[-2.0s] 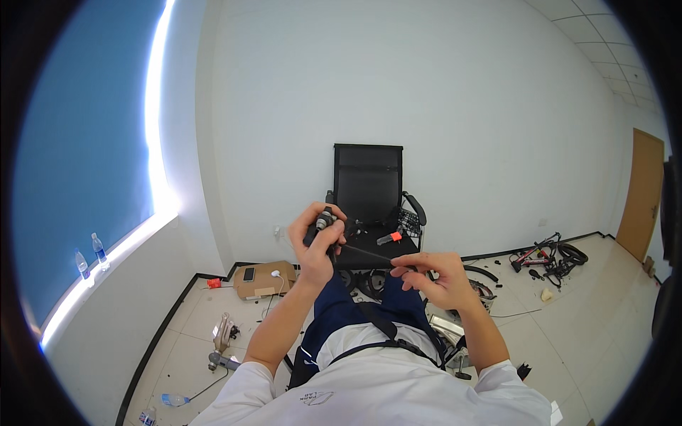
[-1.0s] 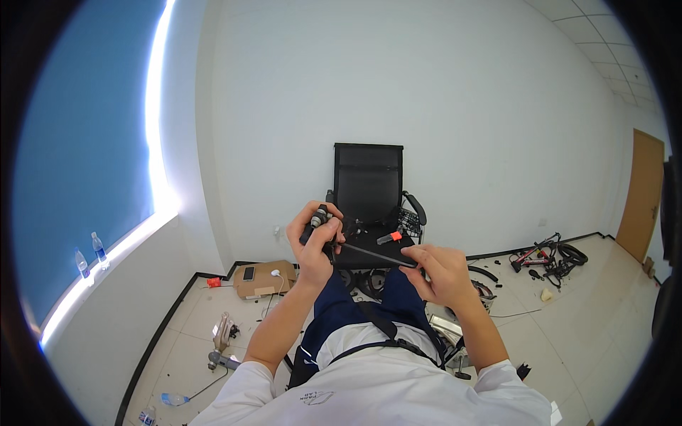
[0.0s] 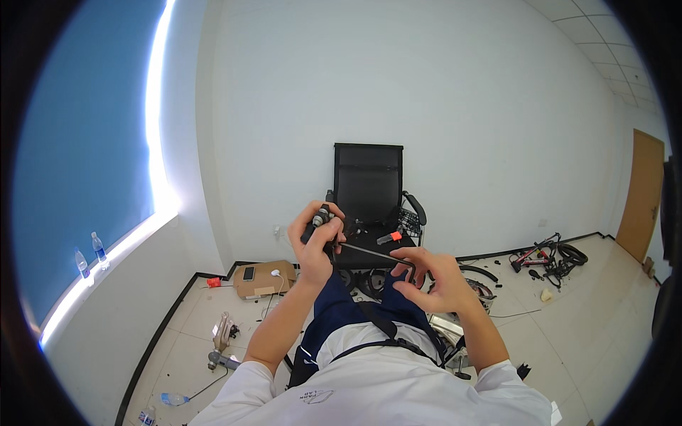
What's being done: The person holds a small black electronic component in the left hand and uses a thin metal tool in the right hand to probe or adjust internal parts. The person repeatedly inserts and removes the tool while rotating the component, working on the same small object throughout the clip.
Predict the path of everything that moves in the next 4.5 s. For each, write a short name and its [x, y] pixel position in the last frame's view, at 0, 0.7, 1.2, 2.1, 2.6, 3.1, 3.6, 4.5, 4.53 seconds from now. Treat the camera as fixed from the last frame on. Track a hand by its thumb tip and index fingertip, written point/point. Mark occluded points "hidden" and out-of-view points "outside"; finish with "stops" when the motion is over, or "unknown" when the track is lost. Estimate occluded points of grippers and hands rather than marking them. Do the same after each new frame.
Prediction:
black mechanical component with silver fitting: [321, 225] [325, 220] [331, 228] [325, 222] [336, 222] [327, 227] [328, 233] [330, 216] [331, 216]
left hand: [333, 219]/[339, 217] [336, 212]/[341, 212] [344, 224]/[347, 220] [337, 215]/[343, 213] [344, 211]/[352, 215] [340, 219]/[344, 216] [340, 233]/[341, 220] [332, 205]/[341, 207] [334, 205]/[343, 207]
right hand: [399, 285]/[395, 256] [407, 277]/[395, 255] [418, 252]/[397, 264] [404, 264]/[401, 248] [399, 274]/[408, 264] [406, 257]/[405, 280] [409, 253]/[409, 281] [400, 284]/[406, 257] [399, 284]/[407, 258]

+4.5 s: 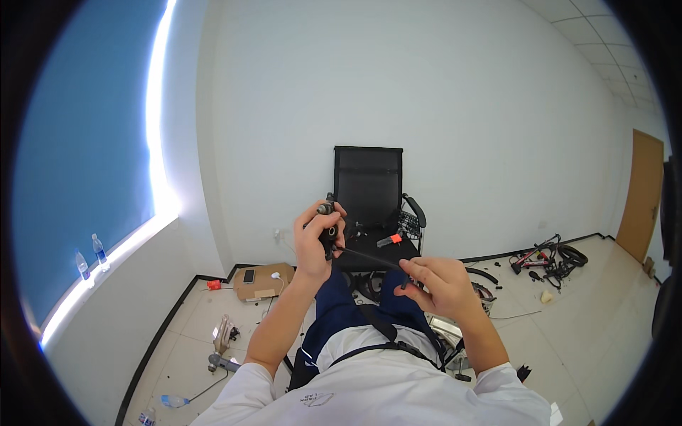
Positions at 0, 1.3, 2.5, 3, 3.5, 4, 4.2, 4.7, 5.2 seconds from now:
black mechanical component with silver fitting: [328, 224] [312, 234] [310, 230] [320, 254] [319, 238] [313, 243] [309, 245] [311, 249] [324, 253]
left hand: [331, 212]/[340, 214] [321, 228]/[326, 219] [319, 223]/[326, 216] [336, 249]/[333, 234] [332, 234]/[335, 226] [328, 239]/[327, 227] [321, 242]/[323, 229] [325, 245]/[324, 230] [337, 247]/[336, 233]
right hand: [396, 291]/[404, 265] [407, 269]/[400, 275] [413, 266]/[410, 259] [410, 250]/[407, 277] [415, 257]/[412, 246] [418, 263]/[400, 261] [410, 263]/[399, 256] [413, 259]/[411, 247] [414, 254]/[419, 246]

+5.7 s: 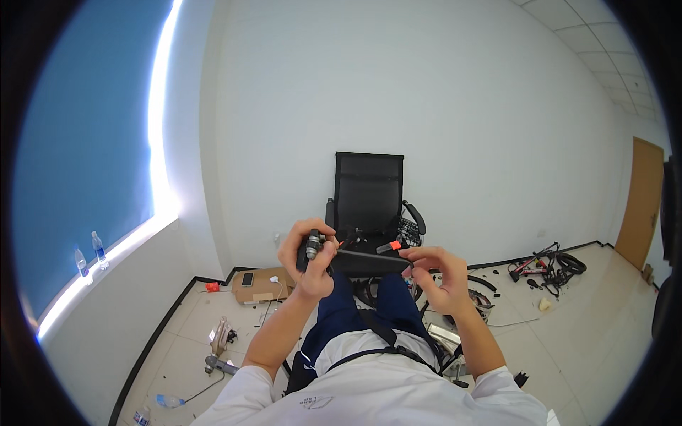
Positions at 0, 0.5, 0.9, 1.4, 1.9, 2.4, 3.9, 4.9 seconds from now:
black mechanical component with silver fitting: [311, 248] [319, 250] [312, 242] [317, 242] [322, 230] [319, 233] [325, 230] [326, 229]
left hand: [325, 242]/[326, 232] [333, 245]/[334, 234] [324, 236]/[329, 227] [329, 236]/[332, 228] [332, 224]/[337, 220] [332, 228]/[336, 222] [336, 224]/[342, 221] [332, 222]/[340, 220]
right hand: [413, 269]/[413, 257] [414, 268]/[406, 261] [407, 274]/[406, 243] [408, 271]/[400, 277] [409, 275]/[405, 265] [407, 261]/[403, 258] [413, 267]/[401, 262] [400, 288]/[394, 267]

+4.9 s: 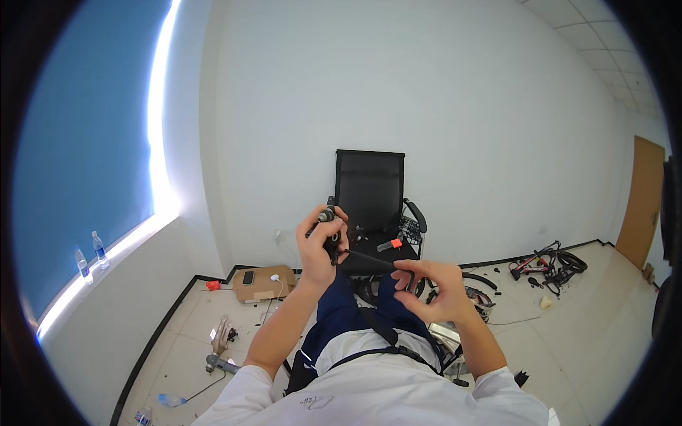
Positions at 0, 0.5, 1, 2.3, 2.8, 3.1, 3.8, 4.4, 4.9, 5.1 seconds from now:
black mechanical component with silver fitting: [328, 227] [337, 228] [343, 234] [324, 256] [334, 229] [321, 236] [332, 239] [323, 238] [317, 236] [325, 244]
left hand: [334, 220]/[343, 218] [341, 215]/[348, 216] [349, 216]/[358, 223] [340, 252]/[340, 237] [343, 223]/[349, 220] [335, 231]/[337, 224] [344, 236]/[348, 227] [334, 233]/[335, 224] [330, 231]/[333, 223] [337, 239]/[337, 227]
right hand: [404, 287]/[398, 265] [403, 279]/[408, 258] [404, 288]/[409, 271] [403, 288]/[407, 300] [401, 277]/[402, 282] [407, 275]/[404, 282] [409, 267]/[414, 260] [415, 269]/[406, 270] [413, 264]/[409, 265] [413, 263]/[412, 273]

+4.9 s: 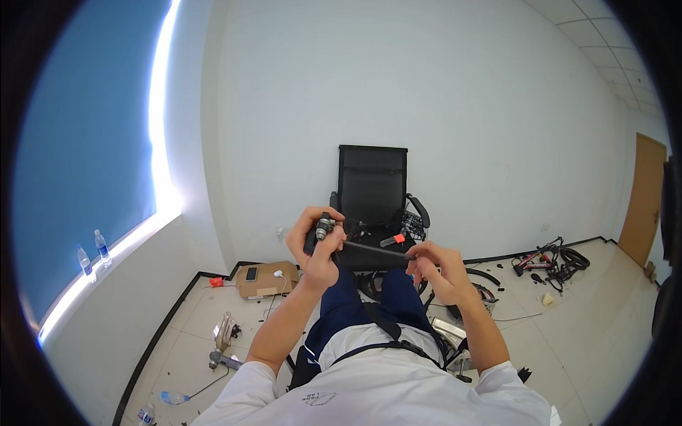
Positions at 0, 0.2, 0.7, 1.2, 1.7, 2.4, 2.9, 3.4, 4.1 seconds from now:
black mechanical component with silver fitting: [321, 233] [329, 240] [334, 239] [324, 235] [326, 239] [319, 229] [318, 225] [333, 230] [328, 233]
left hand: [333, 228]/[336, 219] [341, 236]/[340, 224] [345, 236]/[346, 225] [337, 231]/[339, 223] [339, 235]/[340, 224] [331, 224]/[336, 217] [328, 219]/[334, 213] [346, 225]/[350, 220] [341, 229]/[349, 221]
right hand: [417, 261]/[412, 261] [417, 259]/[415, 269] [413, 261]/[421, 257] [417, 267]/[410, 265] [420, 247]/[409, 257] [413, 264]/[409, 276] [409, 280]/[409, 262] [422, 258]/[419, 263] [422, 249]/[418, 264]

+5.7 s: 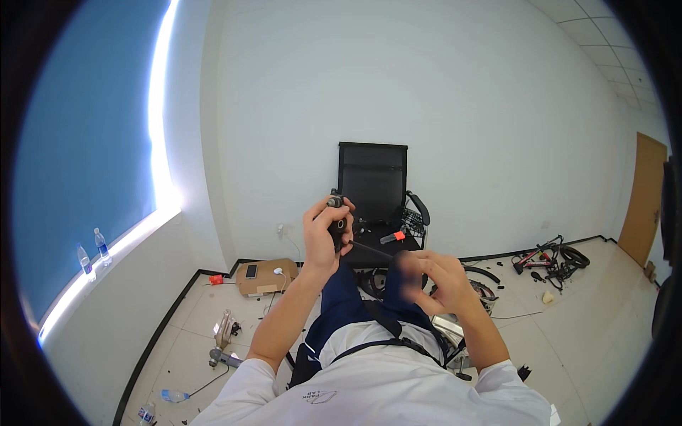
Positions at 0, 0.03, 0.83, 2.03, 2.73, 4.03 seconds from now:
black mechanical component with silver fitting: [337, 222] [337, 222] [319, 221] [318, 223] [328, 241] [387, 243]
long L-shaped hex key: [380, 252] [381, 252] [384, 247] [388, 251] [383, 254] [453, 239]
left hand: [340, 206]/[348, 208] [341, 207]/[349, 208] [332, 214]/[340, 209] [330, 223]/[337, 214] [338, 236]/[342, 223] [408, 252]/[402, 225]
right hand: [402, 284]/[405, 262] [402, 285]/[405, 262] [417, 276]/[418, 257] [411, 267]/[405, 270] [415, 259]/[412, 272] [434, 242]/[439, 233]

